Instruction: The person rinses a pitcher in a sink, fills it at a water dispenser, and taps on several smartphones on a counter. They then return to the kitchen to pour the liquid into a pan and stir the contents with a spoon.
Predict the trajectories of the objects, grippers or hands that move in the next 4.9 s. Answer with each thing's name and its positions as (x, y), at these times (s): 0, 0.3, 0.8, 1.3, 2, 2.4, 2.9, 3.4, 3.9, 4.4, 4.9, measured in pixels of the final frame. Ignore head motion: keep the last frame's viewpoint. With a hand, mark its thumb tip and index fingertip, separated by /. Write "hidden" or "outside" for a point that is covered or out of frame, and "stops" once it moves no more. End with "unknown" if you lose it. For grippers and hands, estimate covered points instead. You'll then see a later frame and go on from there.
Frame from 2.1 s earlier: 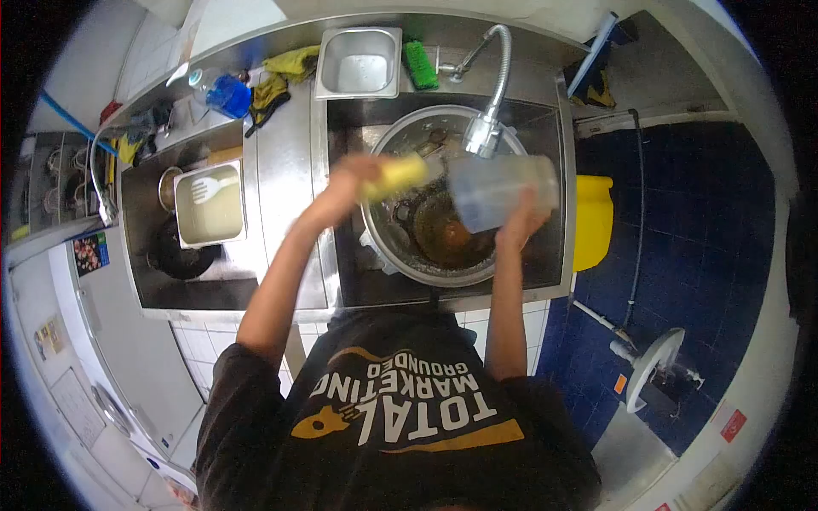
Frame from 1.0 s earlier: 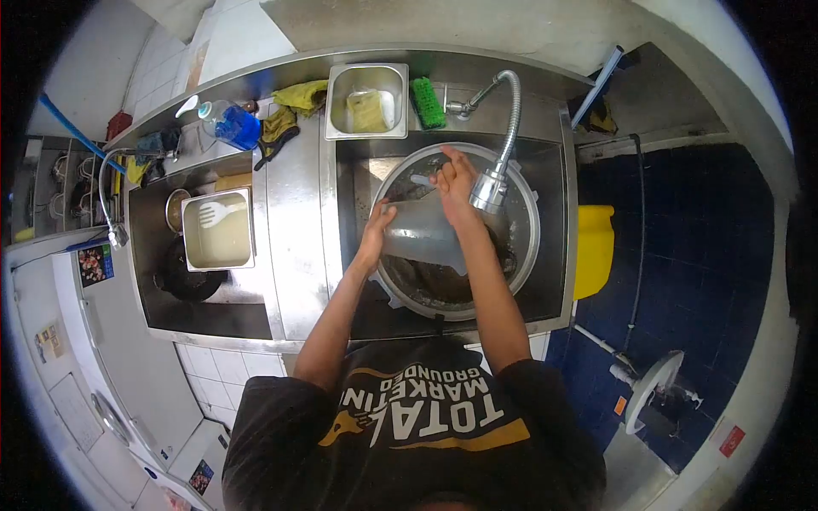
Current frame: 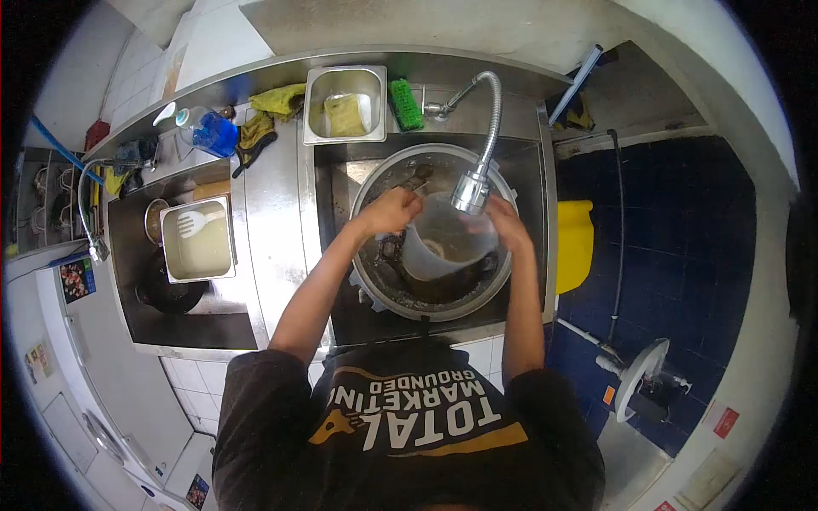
translucent plastic pitcher: (447, 238) (444, 226) (451, 221) (448, 237) (456, 231) (436, 220) (420, 213) (405, 235) (378, 241) (379, 244) (410, 217)
left hand: (420, 202)/(412, 214) (410, 215)/(410, 224) (424, 197)/(422, 185) (423, 198)/(430, 179) (425, 205)/(426, 190) (400, 220)/(400, 206) (399, 214)/(395, 201) (372, 244)/(369, 231) (345, 252)/(338, 241) (347, 254)/(340, 242) (380, 228)/(376, 215)
right hand: (480, 199)/(473, 193) (484, 232)/(461, 223) (496, 232)/(457, 227) (470, 232)/(439, 232) (452, 237)/(440, 233) (490, 216)/(483, 213) (447, 150)/(431, 146) (462, 264)/(432, 245) (544, 338)/(489, 284) (439, 224)/(431, 235) (471, 194)/(471, 188)

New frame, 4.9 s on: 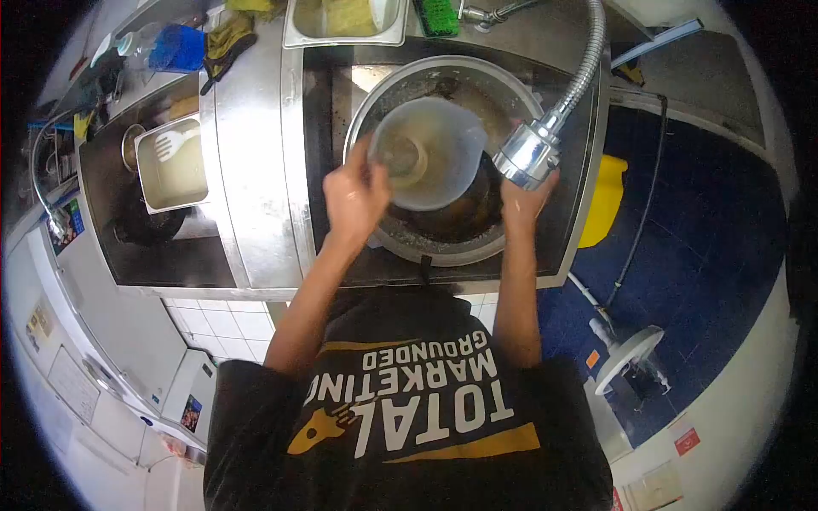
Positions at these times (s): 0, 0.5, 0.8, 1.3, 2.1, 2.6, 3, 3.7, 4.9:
translucent plastic pitcher: (426, 153) (441, 180) (443, 225) (439, 258) (257, 365) (224, 428) (258, 462) (289, 470) (313, 489)
left hand: (382, 165)/(378, 145) (398, 170)/(395, 159) (383, 239)/(391, 242) (404, 270)/(427, 273) (195, 454)/(195, 451) (233, 489)/(234, 486) (270, 469)/(267, 465) (286, 476)/(287, 474) (311, 494)/(312, 494)
right hand: (514, 139)/(516, 129) (460, 107)/(452, 96) (483, 180)/(501, 135) (435, 331)/(466, 285) (250, 391)/(231, 378) (227, 450)/(214, 446) (257, 476)/(248, 473) (296, 496)/(297, 493) (319, 506)/(319, 505)

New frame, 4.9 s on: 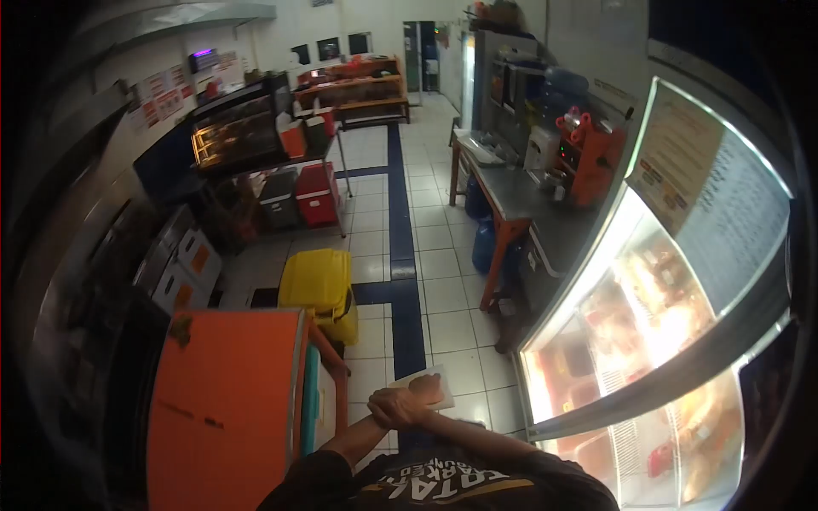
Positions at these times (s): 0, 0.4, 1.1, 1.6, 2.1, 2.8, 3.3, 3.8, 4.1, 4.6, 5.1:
translucent plastic pitcher: (428, 387) (435, 271) (510, 168) (525, 176) (530, 175) (530, 167) stops
left hand: (436, 390)/(435, 382) (434, 253)/(430, 252) (500, 147)/(496, 155) (514, 152)/(514, 158) (510, 149)/(515, 143) (509, 139)/(510, 130) (508, 140)/(510, 129) (462, 153)/(461, 151) (440, 214)/(434, 215) (437, 248)/(427, 251) (435, 250)/(426, 254)
right hand: (373, 407)/(378, 407) (386, 240)/(388, 241) (513, 146)/(516, 146) (529, 159)/(530, 164) (526, 159)/(526, 162) (521, 151)/(523, 157) (530, 136)/(532, 139) (527, 144)/(529, 145) (528, 147)/(530, 147) (522, 145)/(521, 128) (525, 149)/(527, 128)

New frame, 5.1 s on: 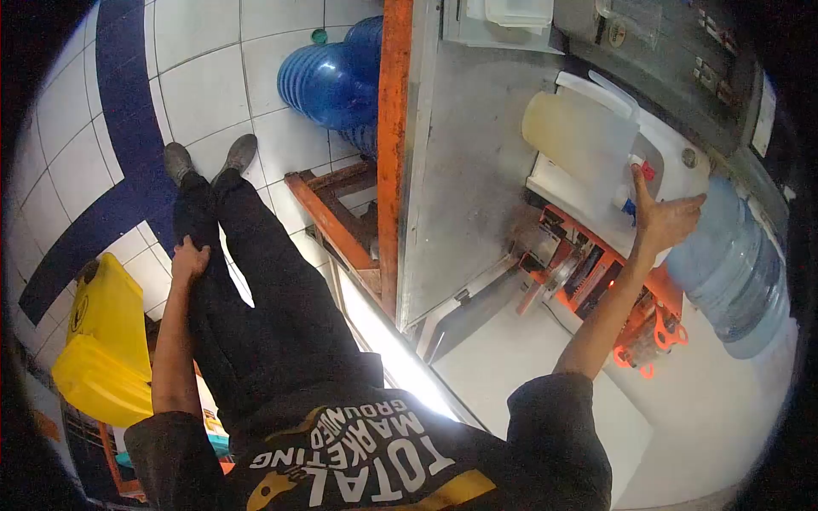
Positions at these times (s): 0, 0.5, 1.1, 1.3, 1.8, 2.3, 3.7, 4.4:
left hand: (206, 247)/(184, 237) (205, 259)/(195, 259) (215, 258)/(205, 251) (211, 260)/(202, 252) (211, 261)/(200, 253) (214, 253)/(200, 242) (204, 227)/(195, 225) (201, 228)/(191, 221)
right hand: (637, 168)/(705, 196) (657, 177)/(704, 199) (666, 204)/(717, 226) (670, 206)/(719, 228) (671, 207)/(720, 229) (654, 176)/(714, 205) (635, 165)/(702, 190) (638, 171)/(700, 191)

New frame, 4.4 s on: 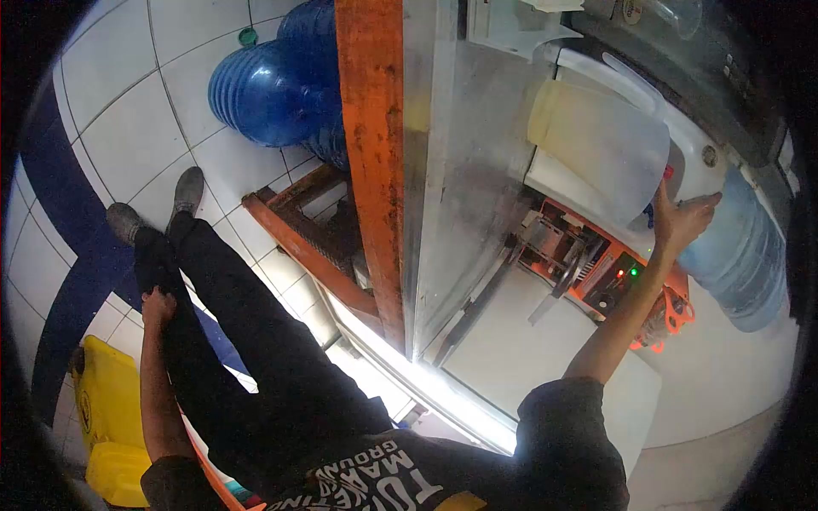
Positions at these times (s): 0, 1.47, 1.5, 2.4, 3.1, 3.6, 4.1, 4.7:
left hand: (168, 295)/(156, 289) (199, 294)/(189, 293) (206, 290)/(196, 291) (249, 311)/(256, 322) (251, 313)/(257, 313) (251, 312)/(254, 313) (250, 313)/(256, 312) (232, 278)/(240, 277)

